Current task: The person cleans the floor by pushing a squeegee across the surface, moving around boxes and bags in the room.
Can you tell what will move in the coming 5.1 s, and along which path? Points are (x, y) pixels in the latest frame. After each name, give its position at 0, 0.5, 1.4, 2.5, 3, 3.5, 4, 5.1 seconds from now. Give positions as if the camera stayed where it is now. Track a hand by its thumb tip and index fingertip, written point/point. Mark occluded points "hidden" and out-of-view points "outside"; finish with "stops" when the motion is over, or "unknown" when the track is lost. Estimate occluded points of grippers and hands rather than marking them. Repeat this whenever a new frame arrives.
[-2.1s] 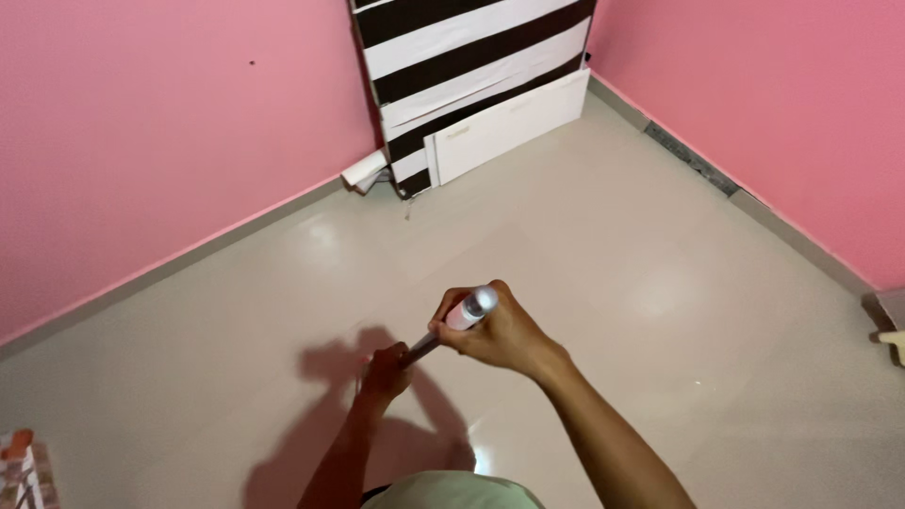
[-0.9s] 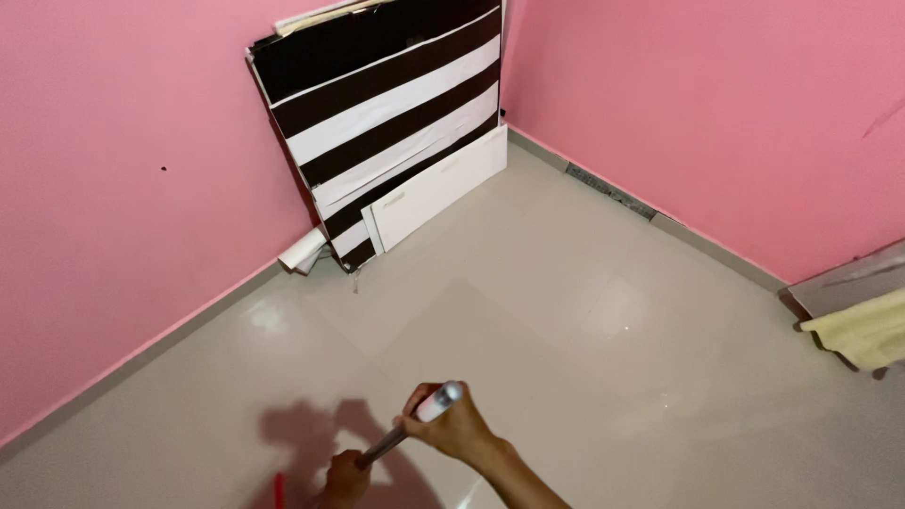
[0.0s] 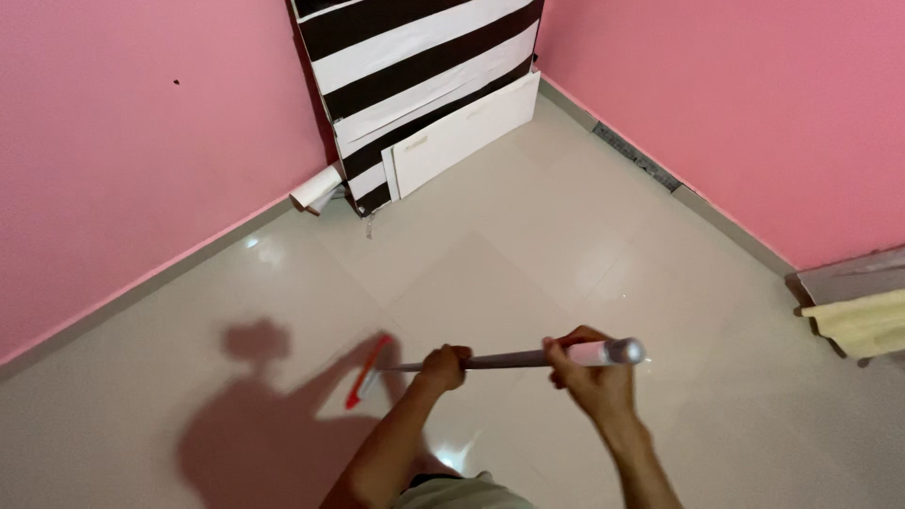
long-handled squeegee with red blade: (488, 362) (415, 399) (537, 343) (531, 326) (520, 315) (460, 292) (476, 284) (571, 314)
left hand: (458, 366)/(467, 364) (400, 397)/(403, 396) (500, 351)/(511, 351) (506, 332)/(497, 330) (499, 328)/(491, 326) (452, 309)/(438, 304) (462, 295)/(456, 292) (539, 330)/(532, 327)
right hand: (546, 338)/(553, 354) (480, 372)/(485, 375) (601, 314)/(610, 327) (611, 311)/(612, 322) (570, 287)/(575, 300) (499, 271)/(500, 280) (526, 272)/(527, 276) (631, 278)/(632, 293)

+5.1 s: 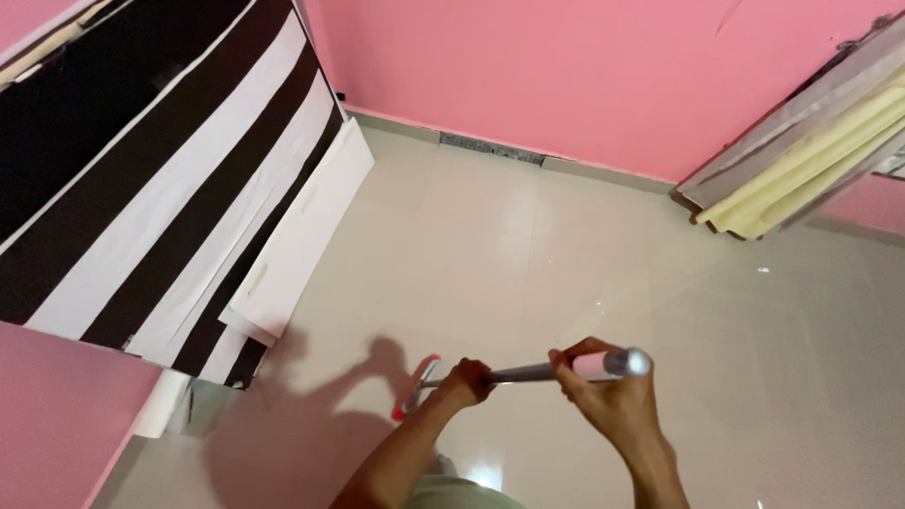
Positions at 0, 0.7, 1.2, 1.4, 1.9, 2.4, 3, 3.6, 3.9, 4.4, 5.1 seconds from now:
long-handled squeegee with red blade: (513, 375) (475, 373) (423, 357) (487, 366) (443, 344) (514, 374) (520, 379) (553, 383) (568, 370) (591, 401) (464, 333)
left hand: (493, 383)/(485, 383) (463, 377)/(452, 378) (422, 361)/(412, 358) (473, 371)/(462, 371) (431, 352)/(425, 350) (489, 380)/(478, 385) (498, 370)/(499, 371) (526, 376)/(530, 375) (526, 363)/(529, 363) (551, 385)/(557, 386) (447, 325)/(448, 324)
right hand: (551, 355)/(559, 367) (515, 356)/(521, 369) (480, 363)/(481, 365) (534, 370)/(535, 367) (502, 335)/(505, 336) (561, 360)/(564, 371) (571, 378)/(574, 394) (615, 387)/(615, 394) (657, 379)/(657, 387) (653, 415)/(655, 417) (516, 339)/(518, 337)

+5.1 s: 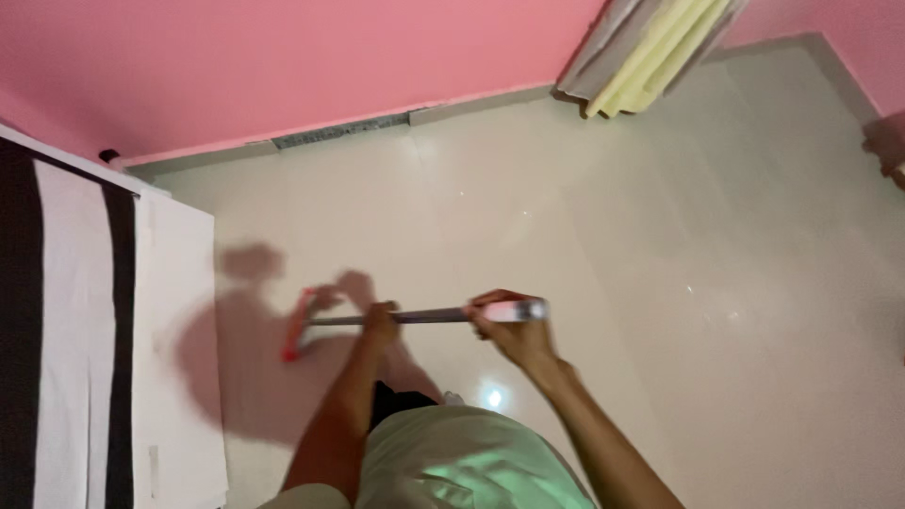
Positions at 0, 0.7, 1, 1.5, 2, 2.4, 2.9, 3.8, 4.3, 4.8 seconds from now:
long-handled squeegee with red blade: (416, 317) (411, 316) (481, 303) (413, 316) (452, 278) (486, 274) (400, 298) (411, 256) (467, 249) (471, 250)
left hand: (396, 312)/(398, 310) (403, 321)/(393, 323) (460, 314)/(453, 317) (405, 321)/(393, 321) (430, 284)/(421, 282) (470, 284)/(456, 279) (394, 313)/(383, 307) (401, 270)/(390, 262) (445, 264)/(437, 267) (450, 269)/(443, 269)
right hand: (468, 310)/(469, 306) (472, 304)/(471, 303) (531, 284)/(534, 286) (464, 305)/(466, 305) (505, 268)/(507, 270) (541, 259)/(543, 271) (460, 270)/(460, 271) (472, 230)/(472, 234) (512, 213)/(520, 228) (511, 212)/(520, 221)

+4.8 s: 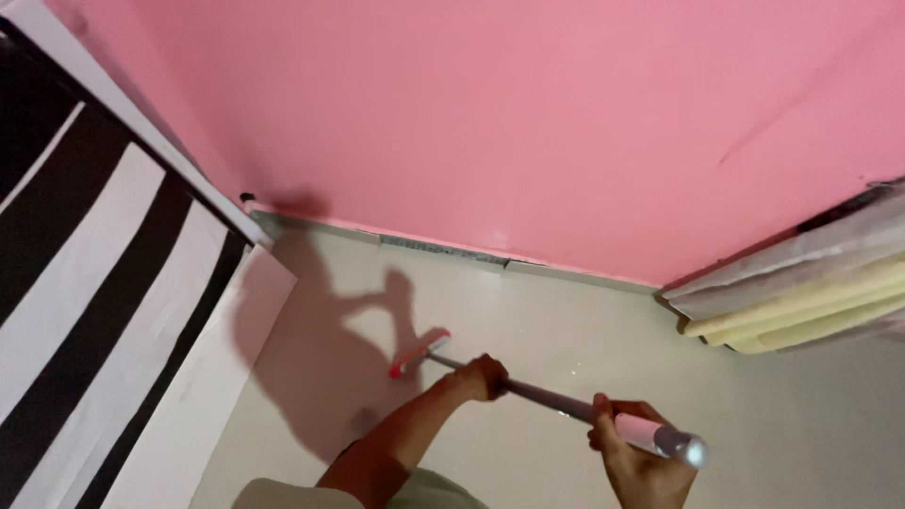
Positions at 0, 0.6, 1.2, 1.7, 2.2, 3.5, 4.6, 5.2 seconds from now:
long-handled squeegee with red blade: (534, 394) (409, 386) (370, 363) (359, 353) (427, 373) (430, 396) (474, 354) (405, 384)
left hand: (502, 391)/(495, 387) (404, 384)/(401, 383) (372, 345)/(371, 346) (356, 347)/(358, 346) (424, 360)/(423, 362) (414, 388)/(415, 387) (464, 362)/(470, 340) (392, 385)/(394, 375)
right hand: (597, 400)/(602, 412) (437, 379)/(445, 390) (389, 382)/(398, 387) (386, 365)/(397, 364) (452, 388)/(466, 397) (472, 408)/(484, 405) (524, 384)/(527, 395) (465, 389)/(472, 390)

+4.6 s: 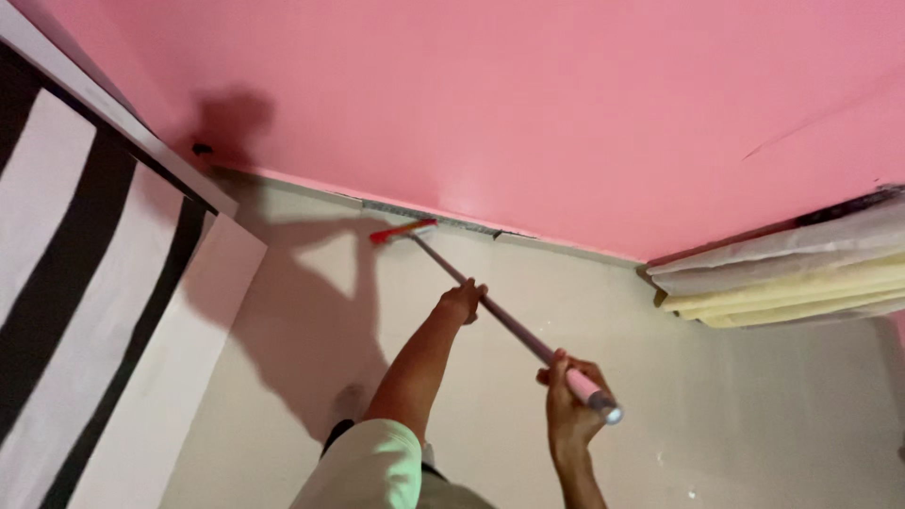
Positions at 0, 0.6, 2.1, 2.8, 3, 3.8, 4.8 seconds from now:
long-handled squeegee with red blade: (496, 311) (430, 340) (393, 382) (472, 359) (480, 361) (369, 383) (401, 398)
left hand: (476, 314)/(483, 292) (404, 335)/(406, 325) (378, 361)/(376, 364) (459, 341)/(455, 333) (469, 351)/(462, 344) (365, 375)/(362, 363) (384, 392)/(377, 398)
right hand: (564, 352)/(565, 362) (517, 360)/(520, 359) (447, 426)/(454, 424) (520, 399)/(522, 402) (526, 398)/(527, 409) (431, 402)/(430, 396) (466, 414)/(467, 406)

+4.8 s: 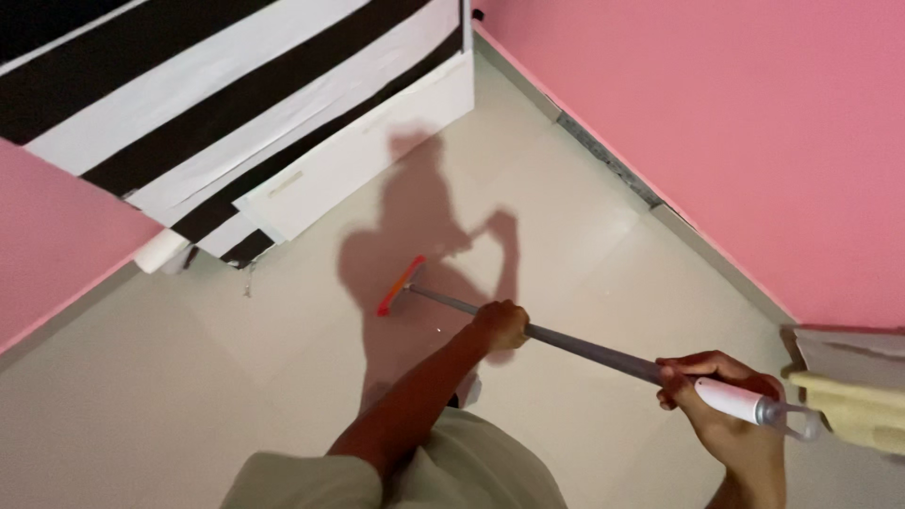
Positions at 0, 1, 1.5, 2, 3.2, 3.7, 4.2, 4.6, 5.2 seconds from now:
long-handled squeegee with red blade: (560, 341) (405, 321) (415, 333) (378, 330) (404, 303) (441, 312) (362, 327) (402, 320) (404, 331)
left hand: (523, 335)/(513, 338) (391, 311)/(388, 309) (391, 328)/(392, 329) (373, 327)/(365, 330) (397, 298)/(388, 294) (430, 308)/(432, 306) (344, 324)/(348, 319) (384, 320)/(394, 313) (396, 326)/(395, 323)
right hand: (663, 370)/(663, 365) (458, 334)/(462, 339) (456, 336)/(470, 334) (403, 329)/(405, 323) (412, 302)/(417, 305) (443, 309)/(449, 318) (378, 326)/(378, 324) (409, 323)/(419, 325) (415, 343)/(417, 333)

